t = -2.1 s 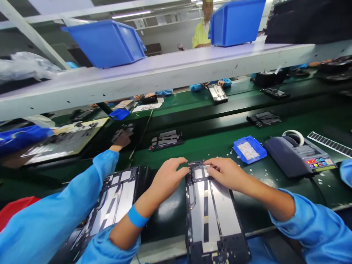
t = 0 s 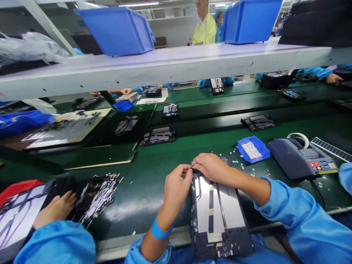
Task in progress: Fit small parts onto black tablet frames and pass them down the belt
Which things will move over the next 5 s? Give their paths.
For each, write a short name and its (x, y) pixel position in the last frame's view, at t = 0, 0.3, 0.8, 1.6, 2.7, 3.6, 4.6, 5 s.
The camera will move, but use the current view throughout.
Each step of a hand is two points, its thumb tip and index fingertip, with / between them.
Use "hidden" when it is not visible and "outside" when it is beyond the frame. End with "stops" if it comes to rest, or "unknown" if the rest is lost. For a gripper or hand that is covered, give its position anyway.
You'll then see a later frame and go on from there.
left hand: (190, 170)/(193, 169) (191, 170)/(194, 171) (192, 174)/(195, 176) (194, 170)/(190, 170) (184, 165)/(186, 167) (190, 171)/(195, 165) (194, 163)/(195, 166) (203, 163)/(194, 168)
right hand: (194, 165)/(192, 167) (195, 164)/(196, 167) (196, 167)/(195, 170) (216, 161)/(215, 163) (241, 149)/(240, 154) (200, 162)/(203, 168) (209, 165)/(199, 165) (242, 169)/(233, 168)

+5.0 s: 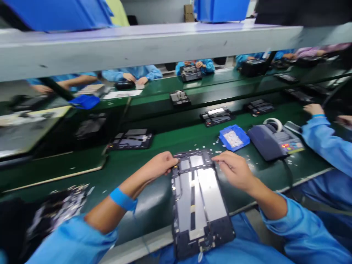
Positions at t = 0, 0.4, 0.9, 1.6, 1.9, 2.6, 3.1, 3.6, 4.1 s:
small piece of tape: hidden (287, 158) (263, 153) hidden hidden hidden hidden hidden hidden
left hand: (180, 162)/(171, 168) (175, 156)/(169, 166) unknown
right hand: (220, 163)/(211, 162) (294, 151)/(291, 159) (263, 157)/(262, 160) (189, 160)/(180, 159) (184, 163)/(178, 162) (185, 163)/(180, 163) stops

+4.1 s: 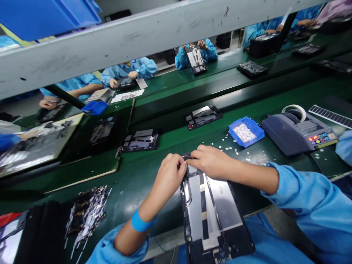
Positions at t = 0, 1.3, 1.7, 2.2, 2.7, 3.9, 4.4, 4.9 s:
black tablet frame with silver panels: (213, 208) (213, 208) (213, 208) (197, 211) (124, 211) stops
black tablet frame with silver panels: (203, 117) (203, 117) (203, 117) (203, 117) (186, 122) (212, 207) (208, 217) (211, 213)
left hand: (183, 163)/(183, 167) (178, 173)/(182, 164) (176, 177)/(179, 164) (172, 212)/(166, 187) (105, 208)/(108, 201) (186, 192)/(183, 174) (186, 196)/(182, 177) (177, 182)/(176, 166)
right hand: (196, 163)/(191, 164) (195, 165)/(186, 163) (196, 163)/(188, 163) (222, 204)/(211, 186) (199, 117)/(202, 118) unknown

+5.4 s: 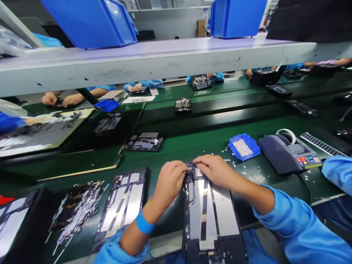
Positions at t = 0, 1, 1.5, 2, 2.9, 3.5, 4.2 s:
left hand: (184, 170)/(189, 171) (188, 179)/(191, 182) (187, 174)/(186, 177) (187, 177)/(187, 179) (178, 172)/(182, 172) (184, 175)/(190, 168) (181, 174)/(191, 168)
right hand: (200, 167)/(192, 168) (194, 175)/(193, 178) (247, 148)/(247, 150) (192, 174)/(193, 176) (208, 160)/(207, 164) (196, 166)/(199, 171) (198, 170)/(192, 169)

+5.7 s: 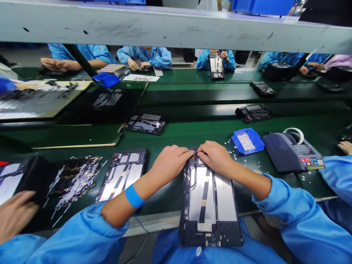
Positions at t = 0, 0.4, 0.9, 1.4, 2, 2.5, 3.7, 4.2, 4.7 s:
small piece of tape: hidden hidden hidden hidden (304, 172) (290, 166) hidden hidden hidden
left hand: (186, 158)/(193, 153) (185, 159)/(194, 154) (184, 160)/(193, 155) (182, 163)/(192, 157) (185, 161)/(193, 152) (181, 163)/(187, 157) (190, 161)/(191, 165) (190, 157)/(190, 162) (195, 153)/(193, 158)
right hand: (199, 152)/(198, 154) (198, 153)/(198, 154) (201, 160)/(194, 158) (216, 159)/(205, 156) (313, 172)/(309, 177) (291, 167)/(291, 170) (205, 157)/(199, 155) stops

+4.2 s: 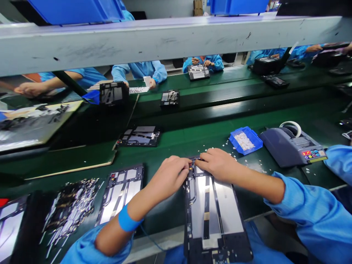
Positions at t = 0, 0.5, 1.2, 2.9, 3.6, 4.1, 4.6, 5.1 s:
black tablet frame with silver panels: (213, 208) (213, 208) (213, 208) (212, 209) (118, 208) (111, 213) stops
black tablet frame with silver panels: (140, 136) (140, 136) (140, 136) (140, 136) (140, 136) (136, 137) (193, 196) (211, 207)
left hand: (188, 169)/(188, 173) (192, 163)/(191, 168) (192, 162)/(193, 166) (190, 207)/(186, 182) (98, 207)/(101, 197) (113, 188)/(114, 179) (172, 197)/(176, 177) (176, 182)/(180, 167)
right hand: (204, 165)/(198, 164) (204, 165)/(199, 164) (204, 164)/(201, 165) (229, 189)/(222, 171) (155, 135)/(159, 136) (140, 127)/(144, 130) (235, 224)/(213, 207) (235, 189)/(233, 186)

